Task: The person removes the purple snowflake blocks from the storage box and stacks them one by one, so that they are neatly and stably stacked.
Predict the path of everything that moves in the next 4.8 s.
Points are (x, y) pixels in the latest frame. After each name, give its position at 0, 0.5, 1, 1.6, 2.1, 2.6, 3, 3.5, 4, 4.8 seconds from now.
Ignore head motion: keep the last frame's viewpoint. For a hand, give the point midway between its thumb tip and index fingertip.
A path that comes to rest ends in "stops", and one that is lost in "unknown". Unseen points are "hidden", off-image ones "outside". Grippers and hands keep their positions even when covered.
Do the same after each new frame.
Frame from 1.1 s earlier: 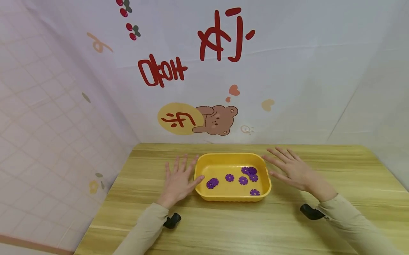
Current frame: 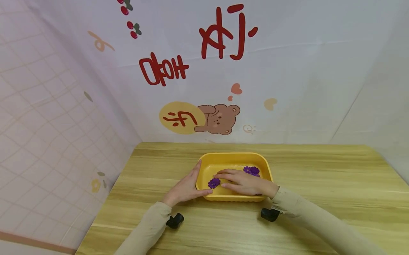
yellow plastic storage box: (234, 176) (234, 178) (233, 179) (231, 179) (216, 176) (211, 177) stops
purple snowflake block: (216, 182) (215, 185) (216, 190) (219, 186) (236, 175) (257, 170) (262, 174) stops
left hand: (206, 176) (206, 178) (205, 179) (201, 178) (188, 177) (183, 176) stops
right hand: (218, 183) (214, 186) (215, 193) (216, 189) (233, 178) (255, 173) (261, 178) (263, 178) (266, 176) (252, 167)

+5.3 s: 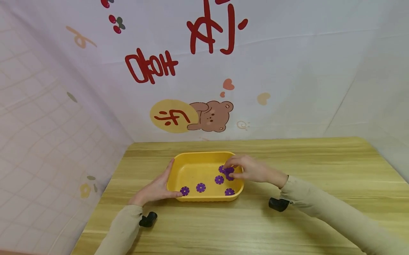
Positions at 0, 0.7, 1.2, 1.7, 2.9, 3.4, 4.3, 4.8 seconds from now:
purple snowflake block: (201, 188) (201, 188) (200, 187) (201, 187) (202, 189) (213, 177) (242, 159) (253, 165)
right hand: (227, 173) (207, 188) (200, 191) (200, 190) (203, 191) (215, 179) (244, 161) (255, 167)

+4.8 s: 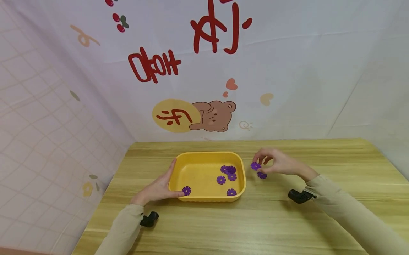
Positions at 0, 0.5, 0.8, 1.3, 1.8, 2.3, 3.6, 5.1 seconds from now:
purple snowflake block: (256, 166) (261, 171) stops
right hand: (258, 168) (263, 173) (264, 174) (264, 176) (263, 176) (263, 176) (249, 153) (215, 173)

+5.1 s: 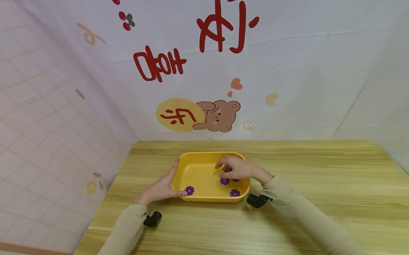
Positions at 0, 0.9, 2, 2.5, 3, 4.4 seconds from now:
purple snowflake block: (224, 181) (214, 182) (210, 181) (212, 175) (221, 171) (255, 169)
right hand: (219, 173) (213, 183) (209, 185) (212, 178) (220, 174) (256, 171)

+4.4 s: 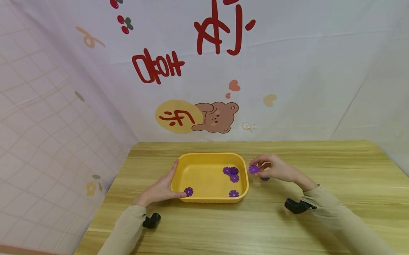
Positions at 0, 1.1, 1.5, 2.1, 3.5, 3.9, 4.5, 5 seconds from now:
purple snowflake block: (254, 169) (264, 174) stops
right hand: (254, 171) (265, 176) (265, 177) (264, 178) (250, 164) (237, 164) (219, 165) (218, 166)

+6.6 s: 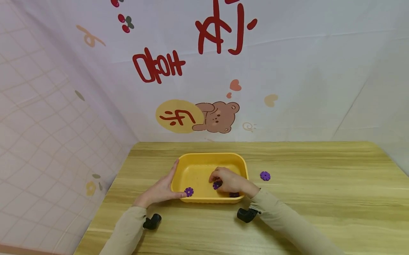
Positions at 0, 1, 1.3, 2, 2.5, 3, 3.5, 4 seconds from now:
purple snowflake block: (217, 185) (216, 183) (216, 184) (215, 177) (229, 170) (248, 169) (258, 171) (264, 173)
right hand: (214, 188) (215, 188) (214, 188) (215, 181) (229, 173) (247, 171) (258, 173) (264, 176)

